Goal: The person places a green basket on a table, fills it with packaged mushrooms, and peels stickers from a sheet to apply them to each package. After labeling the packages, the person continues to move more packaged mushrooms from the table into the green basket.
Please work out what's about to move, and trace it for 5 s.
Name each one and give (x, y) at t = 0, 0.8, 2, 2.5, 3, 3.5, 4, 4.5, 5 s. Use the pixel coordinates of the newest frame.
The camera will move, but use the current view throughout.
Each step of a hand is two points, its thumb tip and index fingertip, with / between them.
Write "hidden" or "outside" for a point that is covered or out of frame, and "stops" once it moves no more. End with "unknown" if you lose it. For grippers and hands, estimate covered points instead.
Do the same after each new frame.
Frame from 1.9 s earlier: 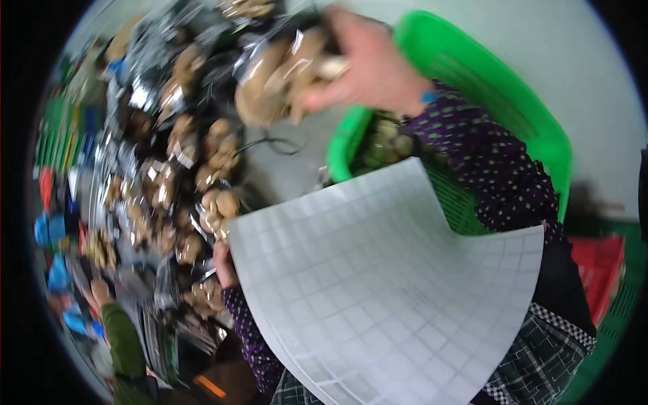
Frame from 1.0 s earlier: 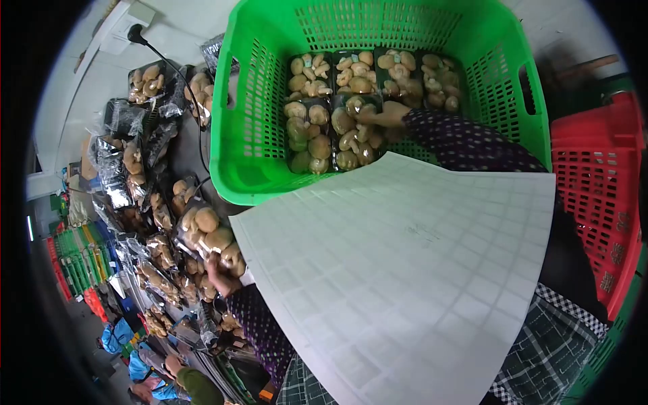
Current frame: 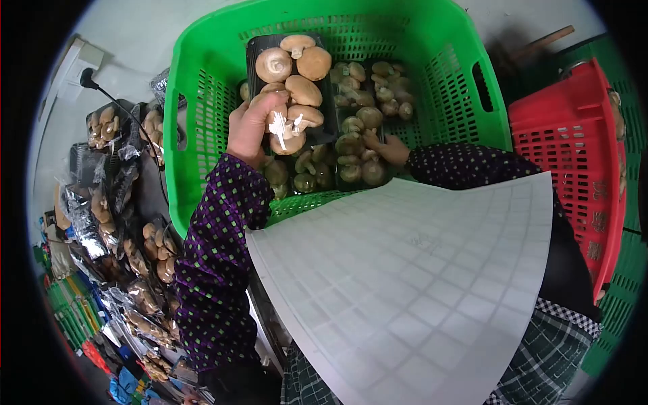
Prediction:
sticker sheet: (405, 283) (405, 283) (405, 283) (409, 180) (253, 130) (235, 132) (153, 333) (213, 260) (233, 218)
wrapped mushroom tray: (291, 93) (338, 96) (406, 147) stops
small green QR sticker: hidden hidden hidden hidden hidden (256, 87) (263, 137) stops
left hand: (281, 95)/(280, 93) (332, 113)/(328, 111) (261, 170)/(276, 104) (166, 242)/(179, 226) (160, 123)/(170, 125) (159, 112)/(170, 125) unknown
right hand: (362, 141)/(364, 141) (361, 65)/(353, 75) (410, 133)/(428, 129) outside (248, 72)/(222, 50) (267, 81)/(247, 67) (259, 129)/(260, 125) (176, 146)/(176, 129) (231, 155)/(221, 138)

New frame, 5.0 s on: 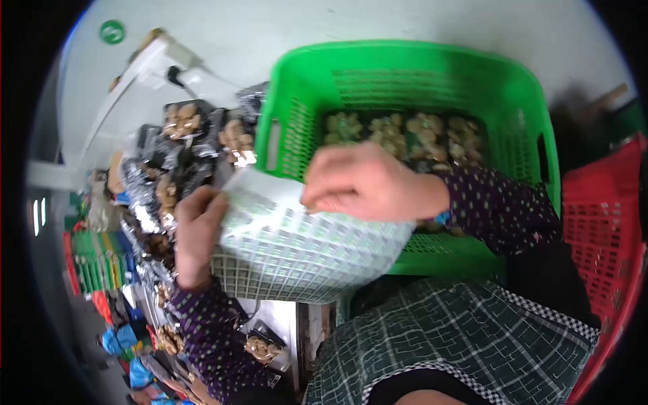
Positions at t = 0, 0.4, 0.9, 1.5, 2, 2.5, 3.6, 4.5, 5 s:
sticker sheet: (304, 243) (296, 259) (312, 242) (324, 250) (325, 255) (330, 255) (301, 332) stops
wrapped mushroom tray: (218, 246) (218, 246) (218, 246) (218, 246) (218, 246) (218, 246) (218, 246) (165, 159) (338, 138)
wrapped mushroom tray: hidden hidden hidden hidden hidden hidden hidden (187, 255) (164, 214)
small green QR sticker: hidden hidden (327, 213) (365, 180) (400, 166) (433, 178) hidden hidden hidden
left hand: (221, 199)/(224, 204) (213, 219)/(219, 225) (236, 201)/(242, 210) (247, 214)/(249, 221) (252, 216)/(255, 224) (259, 209)/(262, 215) (167, 335)/(162, 327) (180, 275)/(175, 272) (148, 256)/(141, 245)
right hand: (322, 205)/(316, 191) (390, 177)/(385, 171) (341, 225)/(323, 200) (384, 178)/(379, 174) (405, 179)/(403, 166) (382, 218)/(374, 209) (201, 186)/(206, 178) (178, 150)/(169, 127) (344, 105)/(356, 106)

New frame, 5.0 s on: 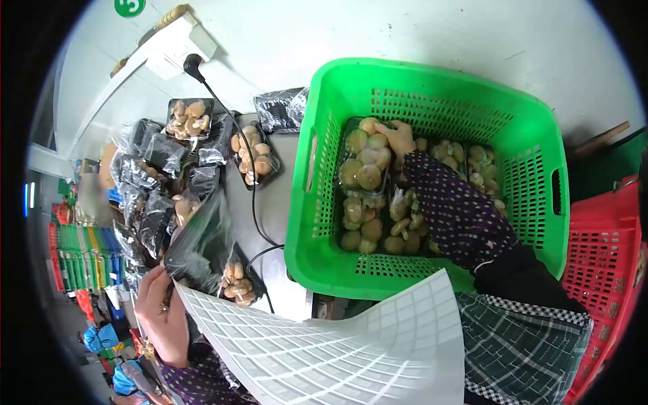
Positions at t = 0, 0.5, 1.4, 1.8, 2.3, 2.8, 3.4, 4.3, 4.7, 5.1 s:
wrapped mushroom tray: (202, 241) (407, 144) (407, 154) stops
wrapped mushroom tray: (253, 154) (253, 154) (253, 154) (253, 154) (249, 150) (188, 179) (314, 145) (358, 214) (352, 215) (356, 205)
wrapped mushroom tray: (280, 110) (280, 110) (280, 110) (280, 110) (277, 114) (269, 78) (485, 164) stops
wrapped mushroom tray: (239, 283) (239, 283) (239, 283) (239, 283) (239, 283) (239, 283) (239, 283) (239, 283) (239, 283) (236, 267)
left hand: (180, 290)/(170, 277) (425, 222)/(437, 196) (406, 198)/(408, 167) (248, 161)/(237, 162) (247, 158)/(249, 166) (189, 198)/(187, 191) (280, 174)/(280, 154) (309, 207)/(292, 196) (263, 273)/(251, 273) (233, 275)/(222, 282)
right hand: (376, 126)/(383, 126) (439, 109)/(422, 119) (452, 136)/(462, 143) (416, 118)/(424, 101) (282, 118)/(284, 102) (278, 76)/(298, 68) (479, 166)/(481, 161) (370, 188)/(375, 182) (358, 196)/(367, 209) (303, 140)/(309, 137)

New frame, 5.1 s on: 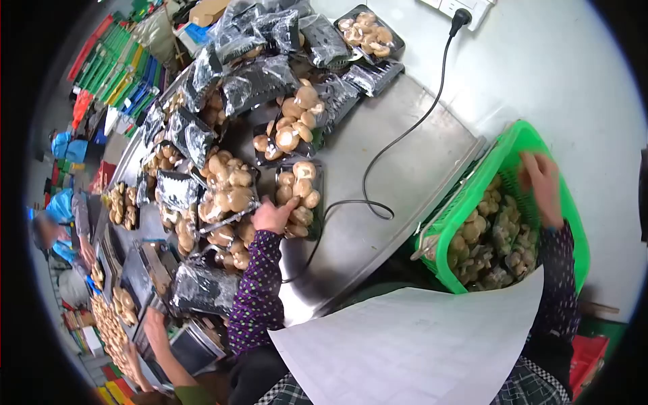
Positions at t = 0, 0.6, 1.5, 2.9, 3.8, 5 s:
wrapped mushroom tray: (299, 197) (302, 207) (296, 116) (488, 268) stops
wrapped mushroom tray: (298, 116) (297, 110) (396, 107) (503, 289) (500, 297) (500, 297)
wrapped mushroom tray: (268, 145) (268, 145) hidden hidden (309, 125) (508, 308)
left hand: (296, 204)/(268, 199) (294, 208)/(288, 205) (289, 121)/(271, 125) (487, 280)/(497, 259) (294, 110)/(297, 113) (489, 304)/(519, 282)
right hand: (518, 165)/(513, 164) (319, 108)/(327, 116) (399, 106)/(395, 97) (515, 282)/(506, 283) (529, 274)/(531, 267) (528, 293)/(528, 304)

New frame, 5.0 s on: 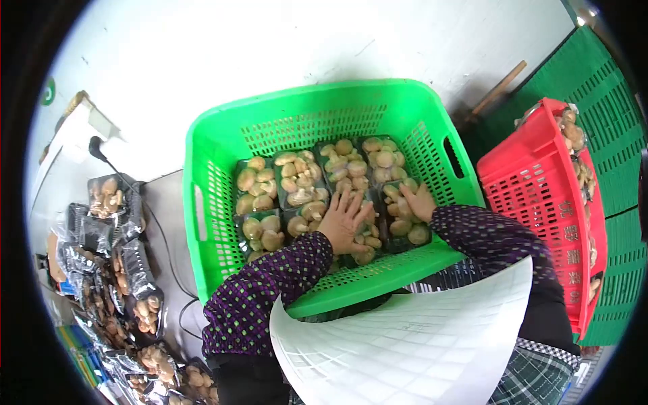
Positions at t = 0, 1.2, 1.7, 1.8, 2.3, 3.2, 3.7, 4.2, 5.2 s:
sticker sheet: (405, 344) (288, 242) (284, 274) (285, 274) (245, 279) (214, 361) (247, 348) (254, 335) (267, 321)
small green QR sticker: hidden hidden hidden hidden (260, 242) (271, 222) (265, 226) (261, 229) (261, 229)
small green QR sticker: hidden hidden hidden hidden hidden hidden hidden (293, 307) (311, 221)
left hand: (365, 250)/(367, 202) (207, 257)/(217, 239) (197, 310)/(208, 294) (199, 322)/(206, 304) (128, 314)/(134, 295) (138, 383)/(144, 379) (168, 376)/(172, 371) (181, 340)/(186, 338) (198, 317)/(203, 316)
right hand: (401, 186)/(422, 184) (279, 215)/(267, 201) (184, 256)/(214, 254) (177, 280)/(211, 272) (266, 240)/(245, 228) (269, 218)/(270, 215) (255, 259)/(248, 245) (303, 298)/(294, 290) (351, 267)/(344, 262)

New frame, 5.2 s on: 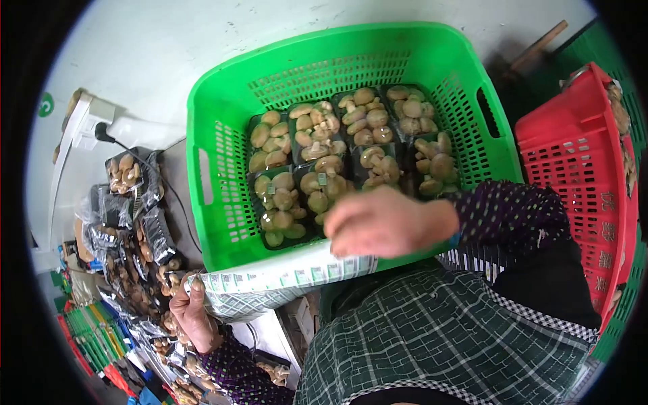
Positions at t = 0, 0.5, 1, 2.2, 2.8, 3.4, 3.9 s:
sticker sheet: (278, 283) (284, 276) (280, 274) (280, 268) (287, 262) (281, 263) (280, 263)
left hand: (196, 285)/(203, 282) (199, 275)/(207, 278) (199, 273)/(207, 277) (196, 255)/(203, 256) (195, 253)/(202, 255) (194, 254)/(203, 257) (196, 249)/(205, 254)
right hand: (351, 238)/(342, 233) (358, 208)/(350, 195) (359, 248)/(340, 231) (364, 240)/(353, 234) (414, 153)/(413, 139) (367, 229)/(355, 212) (371, 224)/(356, 209)

